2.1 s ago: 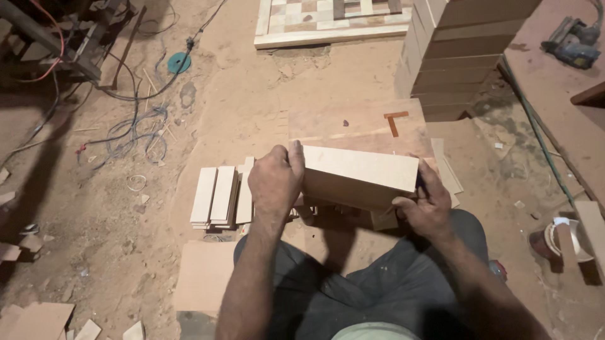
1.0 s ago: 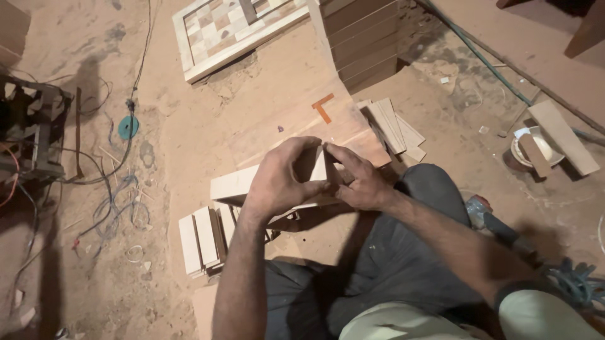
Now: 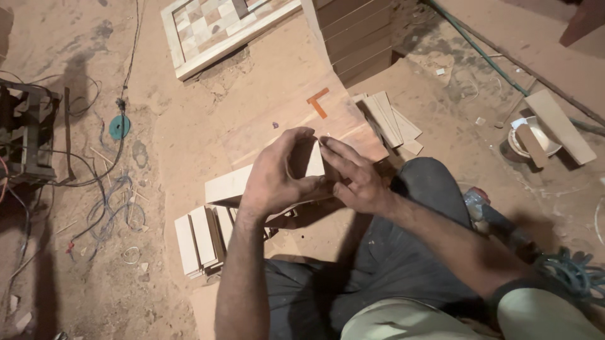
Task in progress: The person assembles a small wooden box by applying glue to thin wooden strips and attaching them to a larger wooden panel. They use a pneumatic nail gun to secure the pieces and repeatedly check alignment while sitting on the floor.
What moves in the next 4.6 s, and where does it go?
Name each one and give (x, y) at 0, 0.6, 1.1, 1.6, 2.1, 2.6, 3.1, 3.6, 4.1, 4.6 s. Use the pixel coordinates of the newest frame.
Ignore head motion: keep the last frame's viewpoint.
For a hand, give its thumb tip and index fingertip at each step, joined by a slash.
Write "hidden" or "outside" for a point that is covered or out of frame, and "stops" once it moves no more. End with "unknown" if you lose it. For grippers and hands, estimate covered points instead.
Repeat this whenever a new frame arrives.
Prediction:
pneumatic nail gun: (487, 212) (488, 224) (485, 244) (548, 198) (408, 123) (391, 123) (371, 112) (365, 115) (373, 117) (368, 127)
left hand: (321, 181)/(307, 131) (333, 182)/(314, 134) (325, 181)/(317, 133) (328, 181)/(317, 132) (332, 187)/(324, 138) (308, 186)/(319, 133) (306, 183)/(316, 132) (306, 185)/(318, 133) (304, 183)/(321, 137) (305, 180)/(320, 148)
right hand: (334, 183)/(322, 147) (468, 195)/(478, 196) (468, 251)/(469, 250) (551, 205)/(570, 203) (426, 110)/(416, 97) (405, 118)/(396, 98) (379, 95)/(380, 86) (370, 102)/(380, 87) (383, 106)/(382, 82) (379, 119)/(391, 98)

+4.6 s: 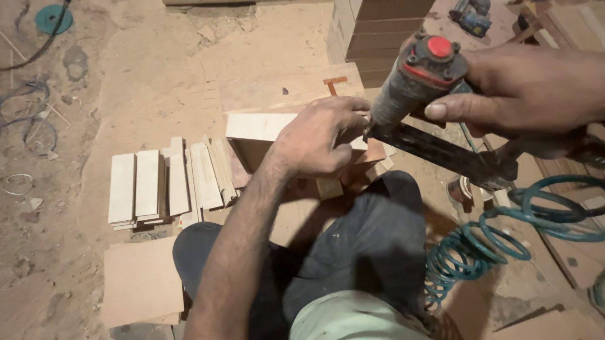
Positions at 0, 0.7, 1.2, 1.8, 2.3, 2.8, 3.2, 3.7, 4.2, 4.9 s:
shallow wooden box: (291, 140) (316, 129) (296, 129) (284, 140) (274, 146) (285, 146) (279, 149) (286, 146) (290, 143) (302, 128)
pneumatic nail gun: (440, 115) (442, 98) (344, 100) (350, 88) (355, 86) (263, 86) (252, 91) (257, 85) (264, 92) (471, 182)
left hand: (343, 150)/(365, 124) (308, 116)/(295, 87) (257, 118)/(246, 90) (259, 121)/(250, 94) (254, 128)/(225, 107) (254, 119)/(238, 111) (250, 120)/(233, 113) (259, 119)/(224, 108) (263, 118)/(219, 106) (262, 113)/(244, 98)
right hand: (444, 113)/(448, 102) (443, 97)/(451, 85) (366, 70)/(379, 68) (385, 58)/(379, 47) (392, 52)/(393, 50) (311, 39)/(319, 37) (301, 46)/(308, 45) (305, 48)/(317, 36) (313, 62)/(334, 52) (486, 190)/(494, 167)

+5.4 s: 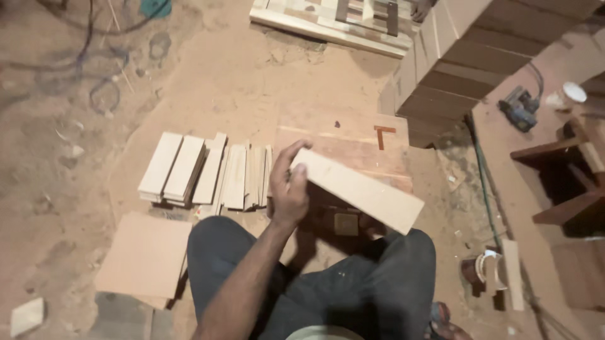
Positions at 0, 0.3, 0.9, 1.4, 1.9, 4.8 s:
shallow wooden box: (354, 192) (340, 216) (327, 233) (324, 242) (354, 250) hidden
pneumatic nail gun: (439, 319) (431, 319) (446, 334) stops
left hand: (302, 165)/(306, 142) (274, 202)/(276, 179) (262, 225)/(270, 208) (256, 232)/(262, 221) (330, 241)/(296, 203) (364, 179)/(358, 161)
right hand: (423, 310)/(431, 304) (419, 308)/(425, 304) (387, 242)/(377, 227) (380, 251)/(373, 237) (397, 272)/(395, 259) unknown

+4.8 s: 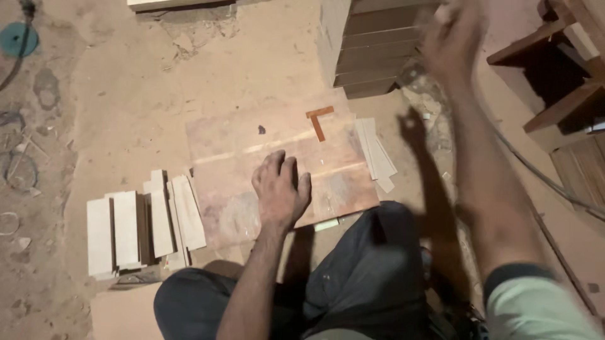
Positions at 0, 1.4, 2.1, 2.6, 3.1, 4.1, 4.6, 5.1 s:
pale grooved wooden strip: (99, 236) (99, 236) (225, 247) (268, 229) (269, 223) (308, 278) (300, 264) (300, 271)
tan grooved wooden strip: hidden hidden (334, 266) (335, 227) (330, 228) (318, 283) (305, 264) (307, 269)
left hand: (307, 177)/(294, 161) (133, 277)/(123, 281) (250, 299)/(228, 278) (271, 269)/(279, 242) (267, 246)/(274, 231) (287, 250)/(296, 244) (277, 256)/(284, 232) (294, 270)/(289, 244)

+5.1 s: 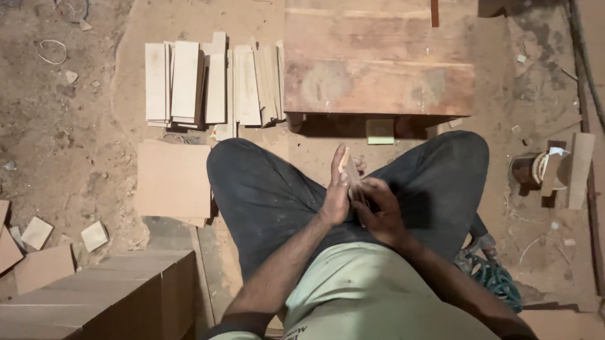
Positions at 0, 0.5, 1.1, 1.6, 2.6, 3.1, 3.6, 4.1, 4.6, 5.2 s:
pale grooved wooden strip: (351, 176) (345, 182) (347, 185) (338, 175) (338, 171) (334, 166) (333, 168) (328, 164) (318, 173) (315, 173)
tan grooved wooden strip: (354, 177) (349, 182) (351, 186) (341, 175) (340, 170) (336, 165) (335, 167) (330, 162) (319, 172) (315, 172)
flat wooden glue stick: (552, 172) (552, 172) (552, 172) (552, 172) (552, 172) (552, 172) (552, 172) (545, 160) (538, 148) (552, 151)
left hand: (342, 174)/(340, 148) (338, 174)/(338, 150) (338, 174)/(338, 150) (341, 169)/(323, 141) (332, 159)/(336, 150) (337, 160)/(333, 149) (338, 161)/(335, 150) (333, 156)/(338, 147) (321, 163)/(316, 147) (315, 163)/(311, 147)
right hand: (355, 207)/(357, 189) (350, 209)/(352, 187) (350, 209)/(352, 188) (347, 211)/(350, 183) (352, 220)/(350, 192) (352, 206)/(353, 192) (352, 204)/(353, 193) (459, 149)/(467, 141) (534, 156)/(550, 155) (554, 159)/(557, 156)

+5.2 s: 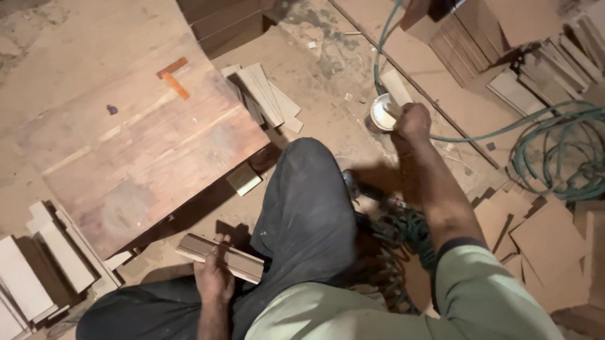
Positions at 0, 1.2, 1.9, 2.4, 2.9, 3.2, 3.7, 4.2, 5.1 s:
pale grooved wooden strip: (220, 259) (217, 257) (218, 276) (227, 277) (226, 281) (227, 279) (229, 281) (173, 280) (196, 270)
tan grooved wooden strip: (222, 256) (220, 254) (220, 272) (230, 274) (228, 277) (230, 275) (231, 277) (174, 274) (197, 265)
flat wooden glue stick: (393, 110) (390, 128) (247, 266) (253, 248) (265, 283) (266, 291) (248, 240) (258, 257) (246, 265)
left hand: (215, 250)/(206, 236) (218, 251)/(209, 234) (228, 294)/(200, 266) (236, 298)/(209, 269) (233, 298)/(207, 268) (234, 299)/(209, 267) (233, 299)/(209, 269) (138, 288)/(141, 261) (157, 275)/(164, 250)
right hand: (397, 116)/(399, 112) (389, 131)/(386, 125) (269, 267)/(249, 269) (281, 252)/(255, 252) (293, 283)/(267, 277) (288, 281)/(266, 281) (281, 255)/(255, 249) (275, 273)/(258, 266) (259, 272)/(250, 271)

